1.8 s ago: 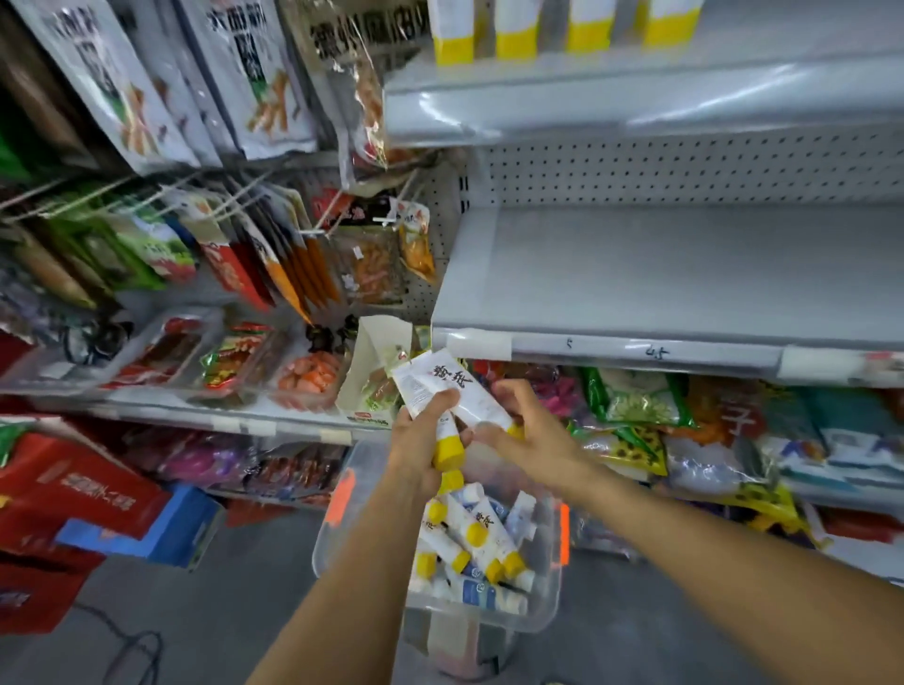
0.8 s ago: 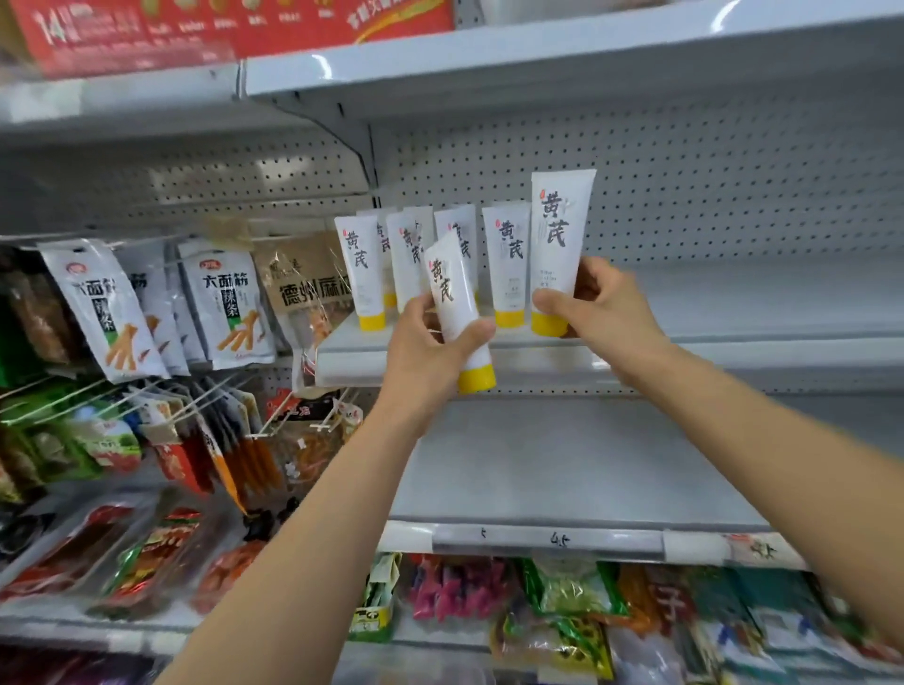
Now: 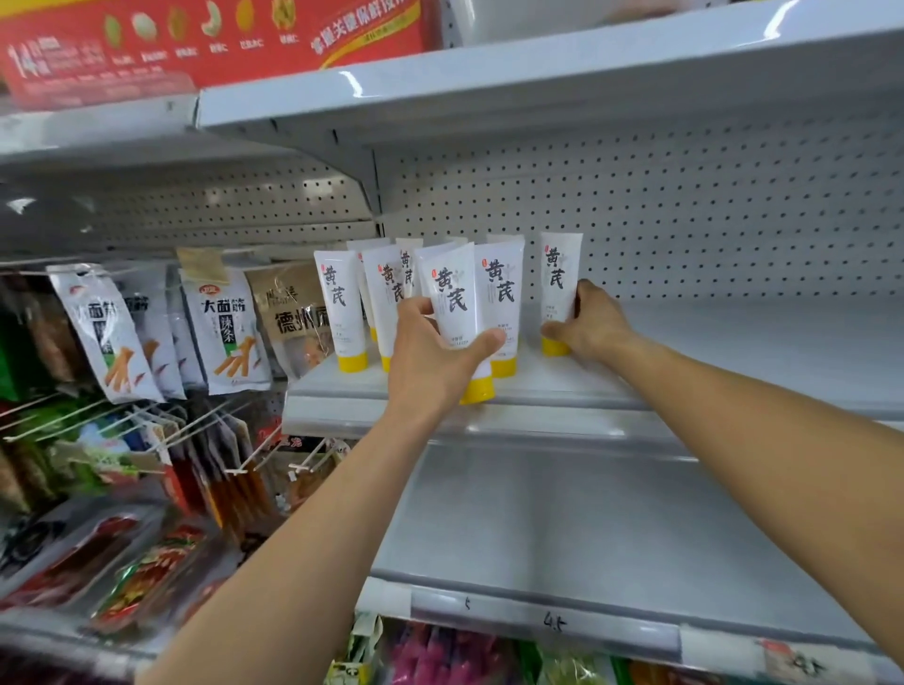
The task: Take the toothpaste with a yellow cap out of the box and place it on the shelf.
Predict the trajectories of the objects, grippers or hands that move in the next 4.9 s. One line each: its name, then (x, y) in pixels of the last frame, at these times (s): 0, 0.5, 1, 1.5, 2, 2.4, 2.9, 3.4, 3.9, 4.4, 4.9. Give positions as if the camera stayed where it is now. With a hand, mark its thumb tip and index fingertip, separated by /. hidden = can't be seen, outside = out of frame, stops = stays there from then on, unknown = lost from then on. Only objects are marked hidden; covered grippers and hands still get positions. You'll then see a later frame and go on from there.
white toothpaste tube with yellow cap: (459, 318) (454, 320) (470, 295) (543, 293) (560, 306) stops
left hand: (502, 330)/(438, 302) (495, 334)/(438, 304) (531, 323)/(444, 300) (499, 356)/(486, 337) (490, 365)/(480, 350) (482, 364)/(472, 352) (407, 478)/(404, 456) outside outside outside outside
right hand: (541, 327)/(562, 296) (559, 335)/(590, 306) (451, 397)/(501, 349) (531, 363)/(551, 334) (545, 366)/(556, 343) (546, 364)/(560, 347) (491, 476)/(487, 439) outside outside outside outside

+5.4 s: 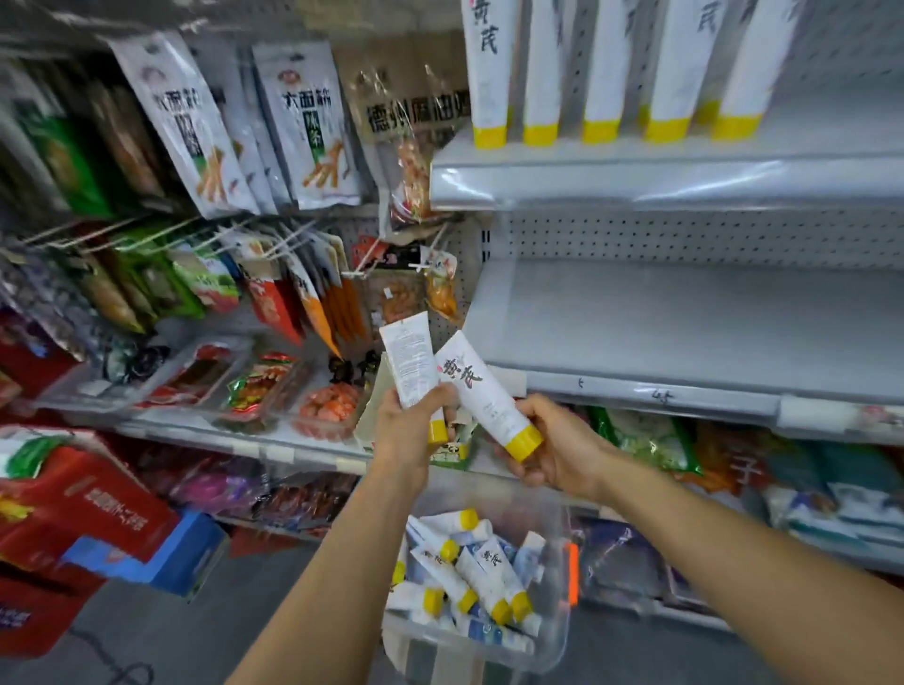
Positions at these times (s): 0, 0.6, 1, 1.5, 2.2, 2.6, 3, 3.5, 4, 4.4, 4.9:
white toothpaste tube with yellow cap: (484, 393) (666, 178) (891, 2) (800, 51) (802, 38) (803, 28) (803, 28) (803, 28) (803, 28) (803, 28) hidden
white toothpaste tube with yellow cap: (414, 370) (566, 161) (708, 57) (752, 24) (748, 29) (803, 15) (869, 10) (856, 29) stops
left hand: (455, 392)/(439, 385) (614, 190)/(582, 178) (765, 107)/(695, 91) (797, 35)/(765, 54) (774, 50)/(776, 39) (835, 37)/(849, 20) (771, 113)/(748, 87) (772, 116)/(751, 96) (763, 110)/(743, 90) (612, 287)/(600, 263) (445, 510)/(440, 507)
right hand: (510, 414)/(490, 430) (684, 212)/(676, 207) (887, 42)/(903, 21) (793, 90)/(811, 66) (829, 69)/(847, 41) (789, 108)/(779, 101) (815, 98)/(845, 56) (789, 110)/(842, 71) (853, 94)/(894, 62) (711, 261)/(709, 238) (507, 505)/(509, 501)

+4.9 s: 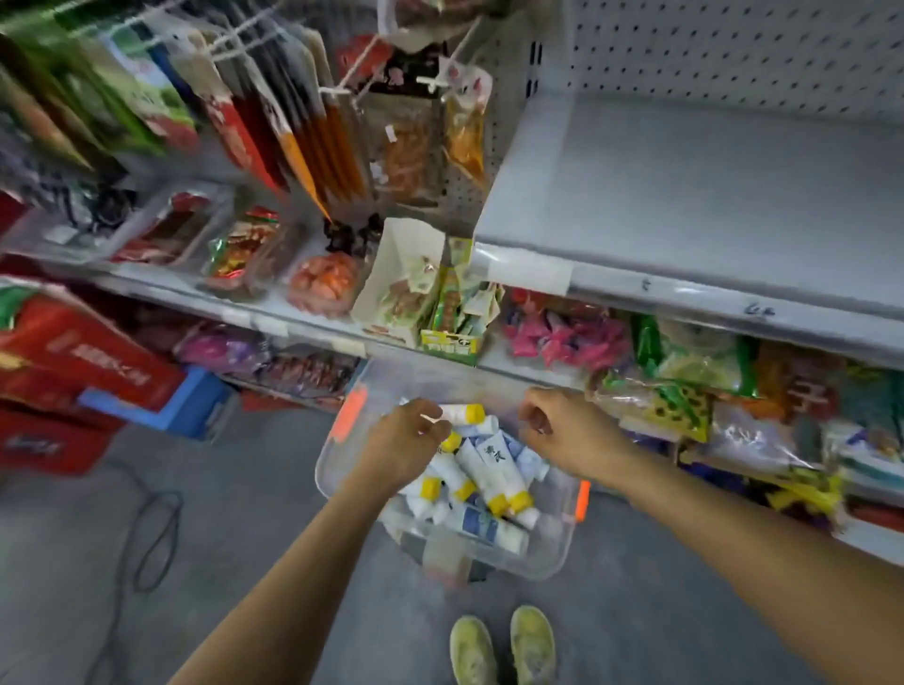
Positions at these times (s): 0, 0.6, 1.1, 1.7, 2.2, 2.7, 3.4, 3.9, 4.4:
white toothpaste tube with yellow cap: (503, 470) (496, 461) (498, 452) (607, 376) hidden hidden hidden hidden hidden
white toothpaste tube with yellow cap: hidden (436, 452) (432, 450) (539, 383) outside hidden hidden hidden hidden
left hand: (448, 425)/(443, 418) (478, 475)/(467, 473) (463, 458)/(463, 453) (523, 386)/(530, 396) outside unknown
right hand: (524, 429)/(527, 423) (504, 491)/(517, 463) (493, 477)/(513, 464) (600, 399)/(595, 382) outside unknown

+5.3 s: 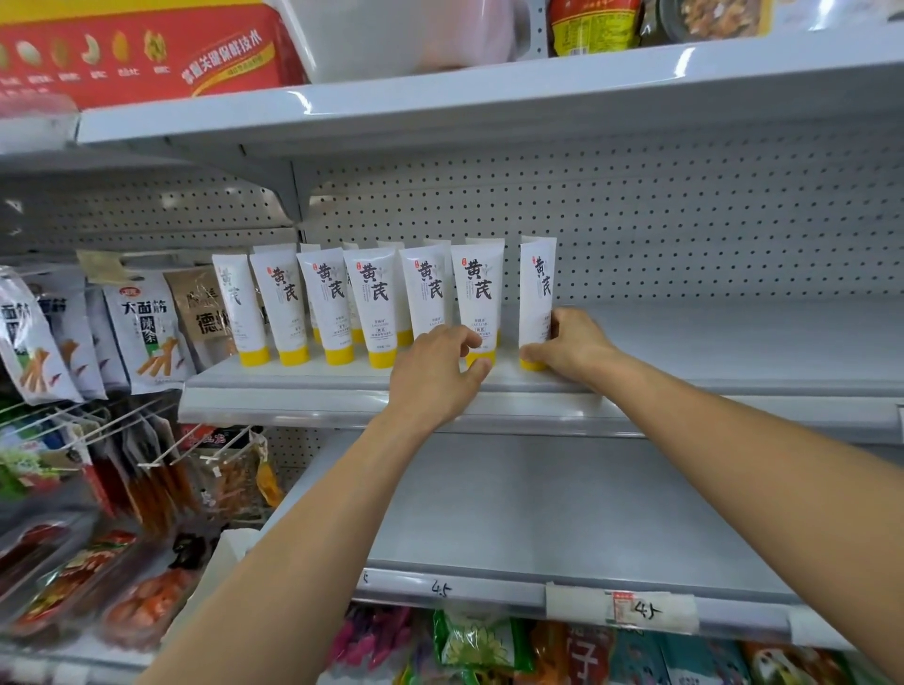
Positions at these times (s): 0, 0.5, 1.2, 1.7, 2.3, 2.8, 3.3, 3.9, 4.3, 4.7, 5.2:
white toothpaste tube with yellow cap: hidden hidden outside outside outside outside (526, 626) (665, 292) (607, 290) (598, 291) (617, 274)
white toothpaste tube with yellow cap: hidden hidden hidden hidden hidden outside (431, 587) (522, 355) (519, 318) (518, 310) (526, 315)
left hand: (486, 356)/(478, 339) (461, 436)/(456, 416) outside outside outside outside (473, 583)/(438, 597) (553, 374)/(511, 354) (551, 339)/(511, 319) (551, 330)/(509, 307) (558, 320)/(522, 314)
right hand: (522, 355)/(529, 335) (536, 421)/(530, 386) outside outside outside outside (529, 671)/(510, 621) (618, 340)/(635, 298) (582, 330)/(594, 299) (576, 328)/(590, 296) (569, 369)/(566, 337)

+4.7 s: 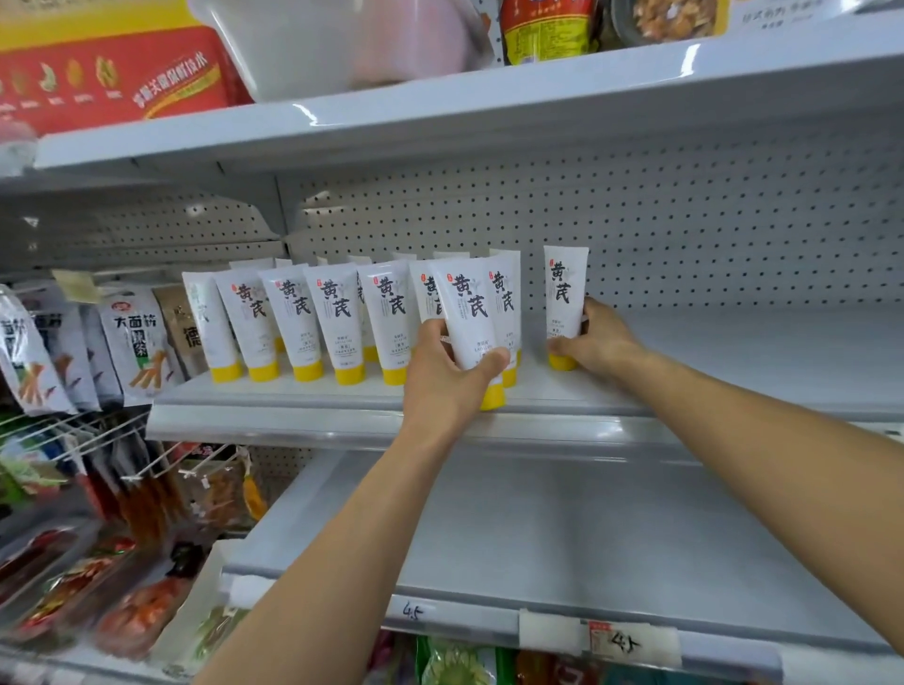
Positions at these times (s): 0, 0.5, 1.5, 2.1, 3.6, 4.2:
white toothpaste tube with yellow cap: (473, 328) (477, 334) (562, 320) (565, 304) stops
left hand: (505, 349)/(465, 324) (507, 339)/(473, 332) (506, 382)/(498, 363) (497, 406)/(493, 383) outside outside
right hand: (547, 343)/(564, 310) (521, 390)/(524, 356) (542, 372)/(554, 346) (565, 388)/(570, 345) outside outside

